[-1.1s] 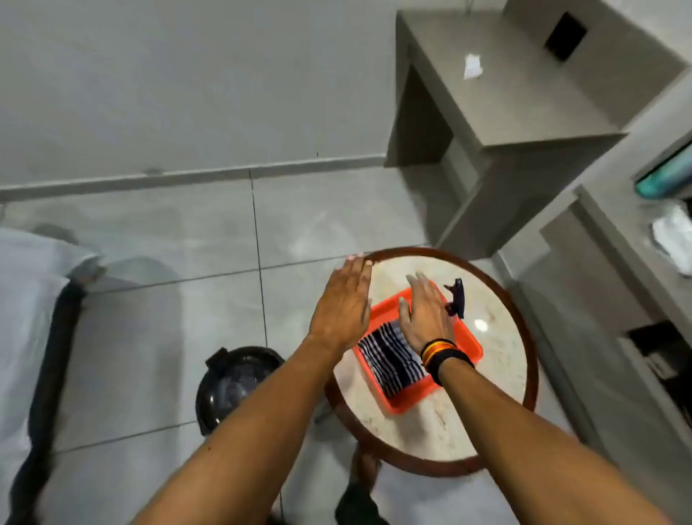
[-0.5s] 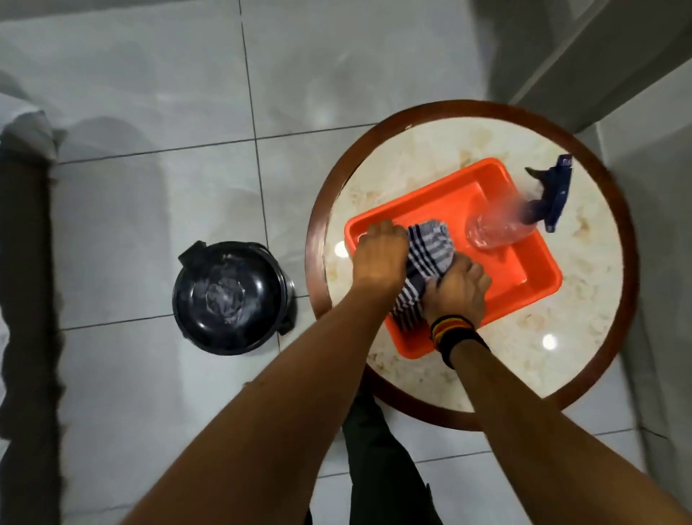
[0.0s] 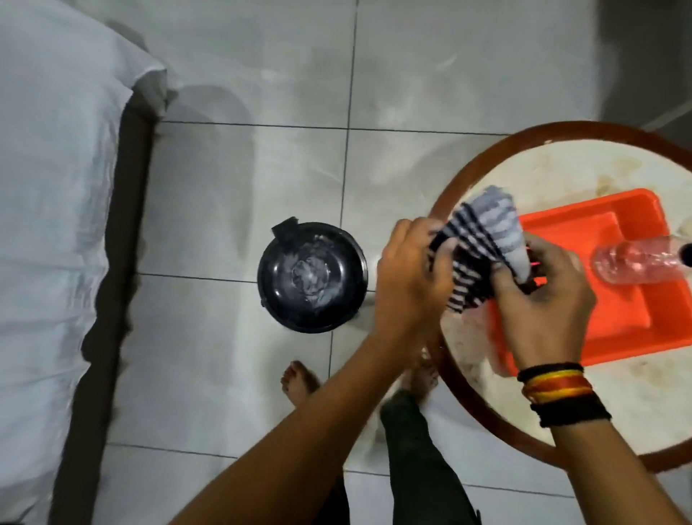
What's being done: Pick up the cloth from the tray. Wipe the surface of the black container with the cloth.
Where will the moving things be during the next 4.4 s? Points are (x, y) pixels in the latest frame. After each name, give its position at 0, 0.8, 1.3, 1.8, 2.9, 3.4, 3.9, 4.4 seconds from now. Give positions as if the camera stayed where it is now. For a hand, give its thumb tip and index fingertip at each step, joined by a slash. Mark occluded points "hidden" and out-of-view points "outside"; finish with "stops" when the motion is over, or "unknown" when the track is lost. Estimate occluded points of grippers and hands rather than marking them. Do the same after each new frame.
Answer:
black and white striped cloth: (483, 247) (316, 272) (324, 262) (331, 265) (318, 250) (330, 263) (316, 266) (315, 265)
left hand: (446, 240)/(443, 233) (315, 315)/(267, 267) stops
right hand: (504, 270)/(514, 239) (297, 281)/(306, 251) (308, 263)/(325, 239) (316, 273)/(324, 248) (305, 261)/(305, 238) (316, 274)/(322, 250) (298, 295)/(287, 265) (304, 295)/(290, 265)

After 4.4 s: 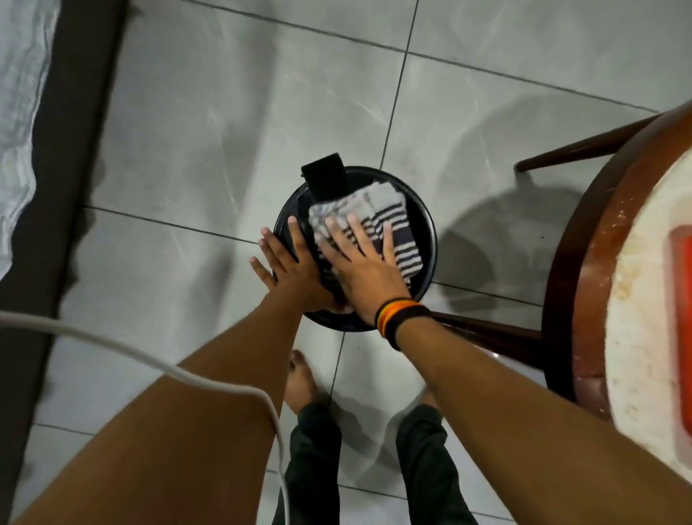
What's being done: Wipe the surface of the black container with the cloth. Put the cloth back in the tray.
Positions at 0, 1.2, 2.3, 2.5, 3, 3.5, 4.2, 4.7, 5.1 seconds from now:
black and white striped cloth: (365, 233) (415, 253) (356, 287) (361, 240) (373, 255) (365, 248) (368, 275) (349, 264) (364, 287)
round black lidded container: (355, 249) (360, 240) (320, 255) stops
left hand: (355, 308)/(288, 222) (309, 299)/(283, 206) (324, 337)/(290, 230) (322, 338)/(290, 231) (326, 334)/(290, 229) (325, 337)/(289, 229) (324, 336)/(291, 230) (311, 276)/(305, 240) (347, 266)/(335, 260)
right hand: (338, 274)/(323, 227) (386, 270)/(392, 232) (349, 322)/(331, 285) (333, 253)/(333, 216) (356, 273)/(352, 237) (340, 256)/(340, 218) (355, 273)/(381, 244) (363, 283)/(394, 284) (369, 317)/(375, 312)

